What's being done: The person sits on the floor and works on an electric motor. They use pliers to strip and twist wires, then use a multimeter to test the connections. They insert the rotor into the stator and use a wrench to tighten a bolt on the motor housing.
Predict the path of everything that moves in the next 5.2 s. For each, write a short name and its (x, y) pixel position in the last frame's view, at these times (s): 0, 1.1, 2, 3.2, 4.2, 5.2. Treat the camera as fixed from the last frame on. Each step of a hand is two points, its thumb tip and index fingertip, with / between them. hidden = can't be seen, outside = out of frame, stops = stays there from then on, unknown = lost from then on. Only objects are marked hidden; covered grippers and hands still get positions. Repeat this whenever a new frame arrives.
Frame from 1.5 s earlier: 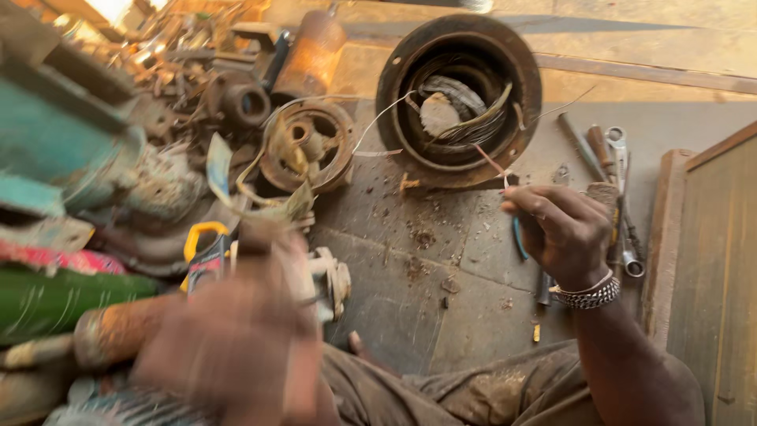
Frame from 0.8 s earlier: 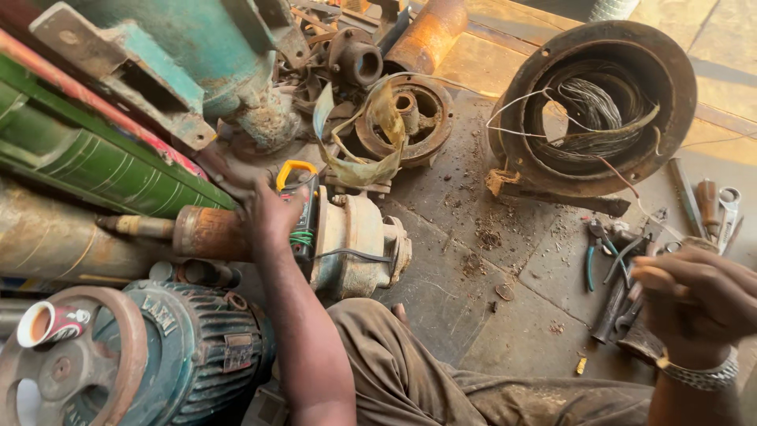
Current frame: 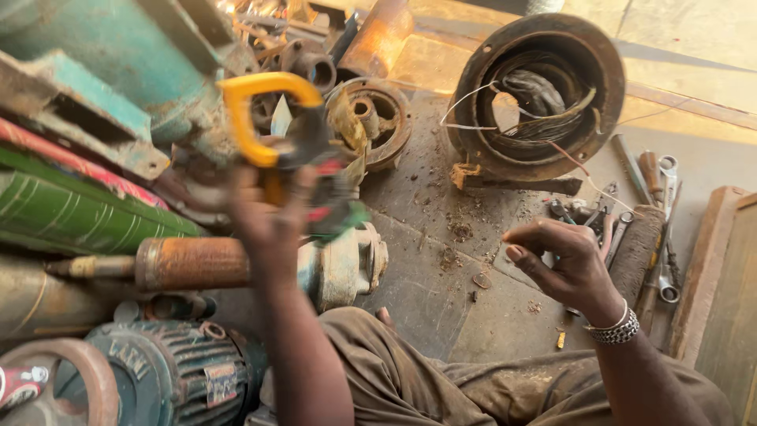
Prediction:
clamp multimeter with yellow jaws: (302, 160) (458, 223) (425, 182) (428, 200) stops
green test lead: (345, 220) (448, 286) (489, 292) (439, 229) (404, 262) (469, 204)
black test lead: hidden (336, 244) (512, 318) hidden (455, 243) (475, 240)
left hand: (316, 174)/(294, 156) (447, 191)/(450, 186) (390, 168)/(403, 147) (505, 244)/(486, 212) (549, 294)/(548, 215) (502, 227)/(506, 217)
right hand: (512, 253)/(512, 241) (484, 240)/(477, 236) (511, 228)/(510, 220) (498, 246)/(499, 238) (521, 250)/(518, 245) (492, 262)/(501, 261)

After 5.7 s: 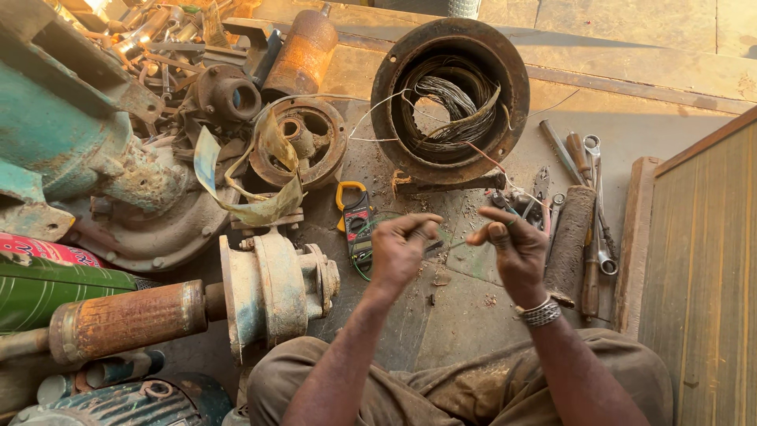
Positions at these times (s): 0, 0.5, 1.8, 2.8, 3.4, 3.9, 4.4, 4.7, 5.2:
green test lead: (396, 220) (424, 223) (426, 212) (439, 217) (406, 224) (443, 219) (443, 218) (446, 219) (455, 220)
black test lead: (432, 246) (429, 249) (420, 254) (427, 295) (430, 311) (424, 251) stops
left hand: (439, 229)/(445, 223) (433, 290)/(413, 251) (385, 195)/(398, 186) (445, 233)/(446, 227) (468, 241)/(460, 244) (412, 193)/(413, 190) (393, 155)/(401, 144) (399, 152)/(406, 141) (418, 170)/(421, 177)
right hand: (489, 227)/(480, 211) (465, 239)/(457, 233) (458, 243)/(455, 246) (451, 241)/(452, 235) (474, 246)/(474, 238) (487, 228)/(487, 226) (475, 235)/(477, 232) (476, 239)/(479, 236) (505, 237)/(496, 230)

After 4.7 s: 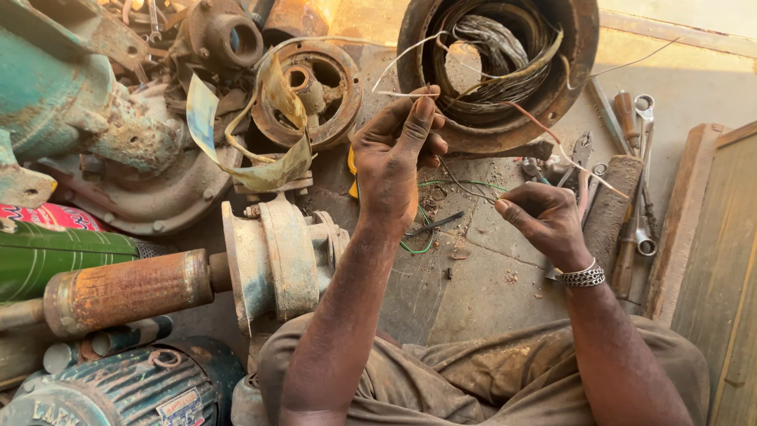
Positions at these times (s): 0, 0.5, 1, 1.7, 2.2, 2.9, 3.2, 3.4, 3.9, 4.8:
green test lead: (467, 182) (477, 184) (513, 183) (528, 180) (522, 193) (508, 186) (513, 180) (536, 186) (544, 192) (537, 191)
black test lead: (440, 222) (443, 221) (454, 217) (456, 218) (459, 217) (448, 219) (451, 218) (460, 216) stops
white motor lead wire: (384, 73) (388, 82) (391, 95) (395, 99) (404, 105) (370, 89) (390, 101) (400, 105) (396, 101) (402, 106)
red-sleeved white motor lead wire: (558, 143) (558, 143) (556, 142) (564, 137) (578, 130) (572, 142) (566, 143) stops
left hand: (425, 106)/(434, 92) (445, 128)/(448, 136) (446, 154)/(445, 150) (452, 161)/(451, 155) (461, 169)/(460, 164) (419, 147)/(421, 148) (447, 155)/(445, 154) (456, 161)/(454, 155) (450, 164)/(448, 157) (458, 167)/(456, 161)
right hand: (499, 206)/(502, 202) (532, 205)/(523, 197) (601, 193)/(612, 176) (635, 173)/(644, 175) (677, 157)/(671, 156) (661, 191)/(658, 186) (640, 198)/(655, 190) (648, 194)/(674, 191) (630, 191)/(648, 172) (625, 182)/(642, 181)

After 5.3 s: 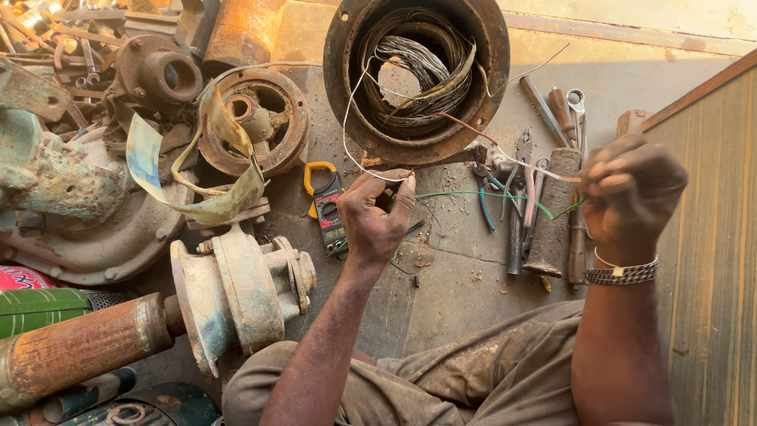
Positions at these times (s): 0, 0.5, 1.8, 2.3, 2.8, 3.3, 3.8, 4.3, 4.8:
green test lead: (485, 193) (486, 201) (474, 197) (475, 198) (470, 198) (476, 187) (473, 181) (469, 179) (467, 177)
thin pale motor lead wire: (526, 72) (526, 72) (526, 108) (525, 90) (508, 85) (511, 85) (505, 99) (499, 104) (496, 109)
left hand: (409, 181)/(407, 173) (408, 176)/(405, 168) (412, 183)/(409, 177) (410, 182)/(409, 175) (404, 186)/(402, 179) (401, 194)/(399, 186) stops
right hand: (606, 175)/(606, 172) (578, 77)/(583, 69) (579, 100)/(577, 107) (574, 99)/(569, 99) (540, 99)/(530, 81) (550, 80)/(535, 59) (552, 82)/(541, 75) (539, 86)/(532, 84) (534, 84)/(528, 89)

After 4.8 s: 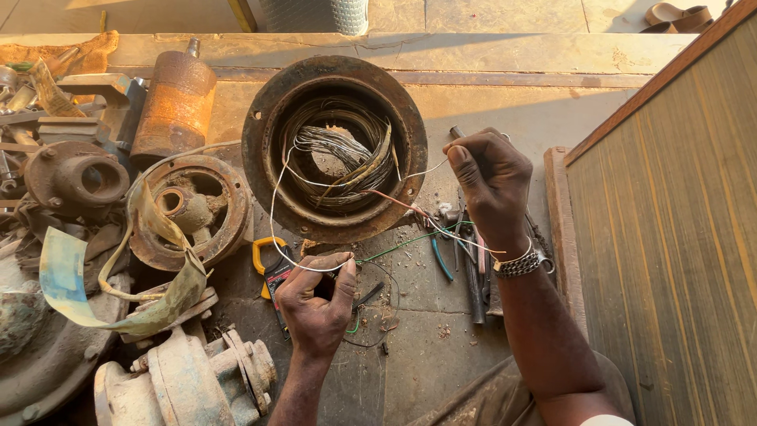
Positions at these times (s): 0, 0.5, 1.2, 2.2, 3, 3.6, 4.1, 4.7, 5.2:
green test lead: (408, 241) (412, 250) (407, 241) (398, 242) (407, 238) (448, 219) (469, 253) (451, 253) (442, 255)
black test lead: (371, 292) (371, 293) (372, 291) (368, 294) (337, 306) (314, 315) (386, 338) (399, 315) (403, 315)
white motor lead wire: (271, 215) (273, 216) (272, 214) (258, 229) (258, 236) (270, 252) (269, 237) stops
red-sleeved white motor lead wire: (426, 215) (426, 215) (426, 215) (426, 215) (426, 215) (426, 215) (439, 207) (430, 213) (428, 211)
thin pale motor lead wire: (423, 173) (424, 172) (416, 175) (414, 177) (423, 170) (457, 150) (433, 147) stops
left hand: (350, 263)/(347, 256) (352, 264)/(349, 257) (353, 265)/(349, 257) (351, 261)/(348, 254) (359, 262)/(357, 258) (390, 266)/(387, 261) (386, 249)/(381, 245) stops
right hand: (452, 149)/(449, 152) (467, 148)/(449, 157) (442, 163)/(443, 168) (454, 158)/(458, 171) (482, 148)/(481, 158) (505, 135)/(503, 139) (513, 187)/(510, 177) (508, 228)/(514, 199) (502, 221)/(504, 214)

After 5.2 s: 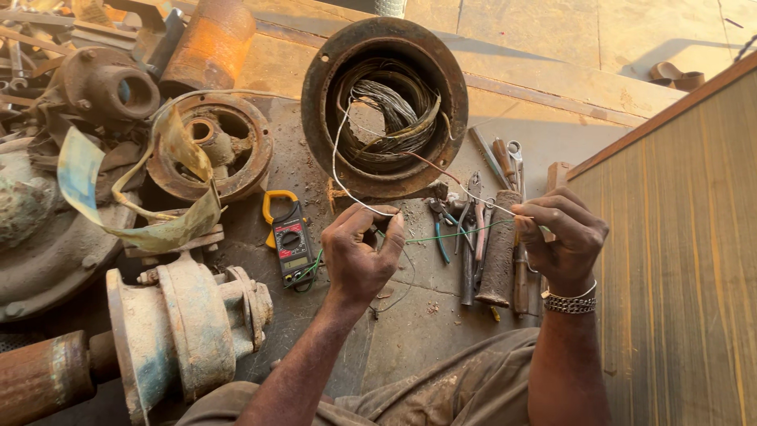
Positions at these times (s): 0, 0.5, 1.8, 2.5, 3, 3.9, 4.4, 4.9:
green test lead: (452, 234) (439, 233) (409, 236) (425, 230) (401, 232) (398, 237) (394, 238) (400, 231)
black test lead: (407, 282) (404, 280) (372, 263) (389, 294) (363, 264) (372, 263) (369, 263) (378, 261)
white motor lead wire: (334, 161) (332, 161) (305, 154) (310, 174) (305, 141) stops
red-sleeved white motor lead wire: (459, 183) (460, 184) (459, 188) (459, 188) (459, 188) (438, 193) stops
left hand: (399, 217)/(395, 215) (397, 217)/(394, 218) (364, 207)/(363, 206) (395, 218)/(395, 217) (444, 244)/(445, 242) (490, 229)/(490, 237) (470, 267)/(466, 266) (448, 111)/(447, 113)
right hand: (515, 211)/(517, 207) (514, 211)/(519, 211) (445, 183)/(442, 166) (452, 183)/(445, 169) (435, 189)/(431, 171) (424, 187)/(421, 169) (420, 188)/(416, 173) (416, 188)/(414, 175)

